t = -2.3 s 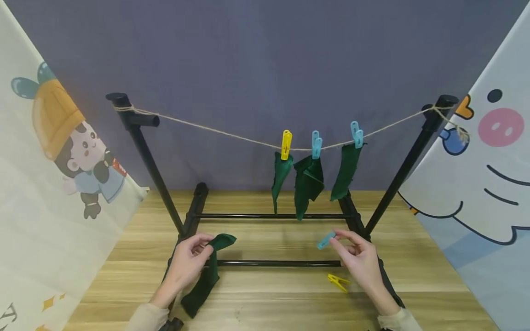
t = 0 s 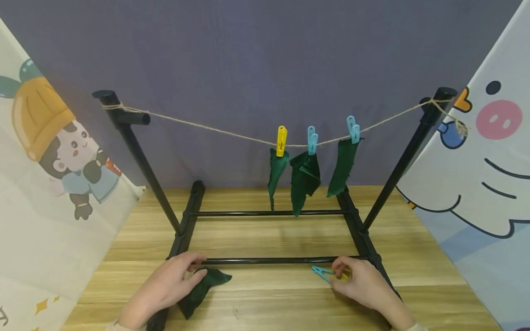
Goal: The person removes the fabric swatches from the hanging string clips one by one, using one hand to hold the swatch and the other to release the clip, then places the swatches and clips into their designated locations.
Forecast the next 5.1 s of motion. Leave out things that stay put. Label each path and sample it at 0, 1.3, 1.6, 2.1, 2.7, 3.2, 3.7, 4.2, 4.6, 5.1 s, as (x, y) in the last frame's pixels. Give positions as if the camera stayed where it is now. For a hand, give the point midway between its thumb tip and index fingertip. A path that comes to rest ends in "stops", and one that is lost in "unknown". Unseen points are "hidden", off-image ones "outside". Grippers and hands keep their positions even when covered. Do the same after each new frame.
left hand: (209, 269) (242, 242) (251, 234) (260, 216) (264, 208) (269, 202) (268, 193) (268, 182) (271, 177) (275, 173)
right hand: (334, 279) (324, 233) (320, 222) (315, 202) (309, 189) (306, 167) (302, 147) (291, 133) (286, 127) (284, 123)

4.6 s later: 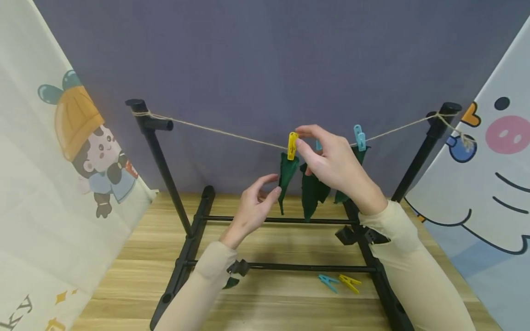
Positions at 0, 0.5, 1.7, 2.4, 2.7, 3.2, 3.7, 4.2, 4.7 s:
dark green fabric swatch: (287, 177) (287, 177) (288, 186) (288, 187) (287, 188) (282, 206) (280, 208) stops
yellow clothespin: (291, 146) (292, 147) (292, 150) (292, 148) (293, 145) (297, 140) (300, 136) stops
left hand: (281, 182) (285, 179) (286, 189) (285, 191) (283, 192) (280, 196) (278, 198) stops
right hand: (297, 135) (295, 132) (293, 138) (294, 138) (296, 135) (302, 130) (306, 127) (304, 129) (304, 133)

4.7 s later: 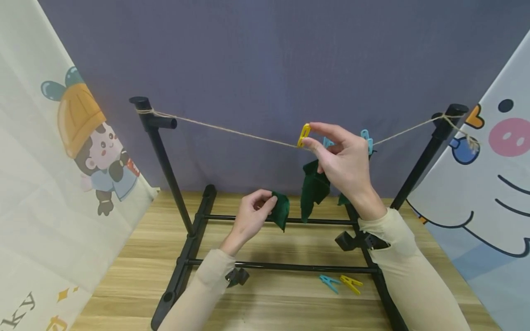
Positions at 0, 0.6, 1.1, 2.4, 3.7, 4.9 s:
dark green fabric swatch: (281, 210) (279, 210) (277, 210) (270, 215) (266, 224) (255, 235)
yellow clothespin: (304, 135) (302, 141) (303, 148) (300, 174) (314, 201) (320, 224)
left hand: (278, 200) (276, 200) (275, 201) (268, 206) (264, 216) (252, 228)
right hand: (309, 133) (309, 139) (311, 146) (308, 172) (321, 198) (326, 221)

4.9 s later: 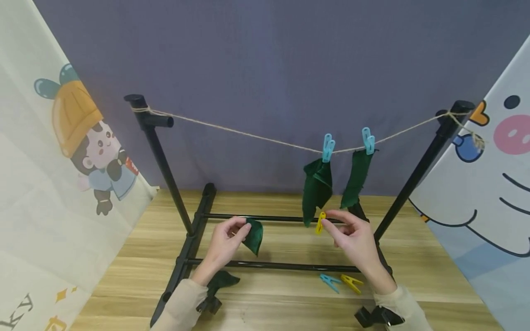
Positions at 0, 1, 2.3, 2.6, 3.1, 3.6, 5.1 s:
dark green fabric swatch: (254, 235) (244, 248) (222, 292) (218, 285) (221, 281) (230, 275) hidden
yellow clothespin: (320, 223) (332, 256) (345, 280) (345, 280) (348, 283) (345, 280) (342, 287)
left hand: (251, 227) (241, 243) (214, 304) (212, 292) (217, 289) (230, 276) (247, 266)
right hand: (327, 221) (336, 251) (347, 277) (346, 281) (349, 290) (349, 285) (349, 255)

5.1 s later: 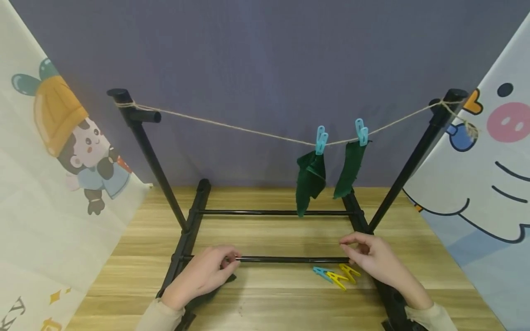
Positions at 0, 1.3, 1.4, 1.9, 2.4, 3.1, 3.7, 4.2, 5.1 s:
left hand: (243, 262) (277, 242) (277, 240) (282, 233) (286, 222) (292, 208) (297, 190) (305, 188) (308, 177)
right hand: (344, 248) (334, 209) (333, 207) (331, 197) (338, 176) (339, 145) (325, 134) stops

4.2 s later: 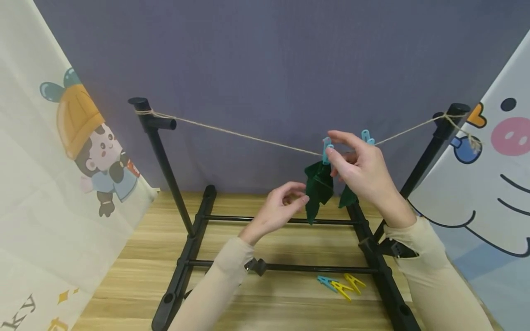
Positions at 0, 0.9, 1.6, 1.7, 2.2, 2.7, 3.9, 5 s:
dark green fabric swatch: (318, 188) (318, 188) (319, 189) (319, 189) (320, 188) (307, 204) (303, 204) (289, 208)
light blue clothespin: (327, 151) (328, 152) (328, 152) (327, 152) (328, 152) (328, 152) (340, 141) (343, 159)
left hand: (310, 194) (314, 184) (315, 175) (315, 175) (316, 177) (316, 178) (308, 188) (293, 194)
right hand: (331, 140) (330, 142) (331, 143) (330, 144) (331, 147) (332, 147) (345, 138) (351, 151)

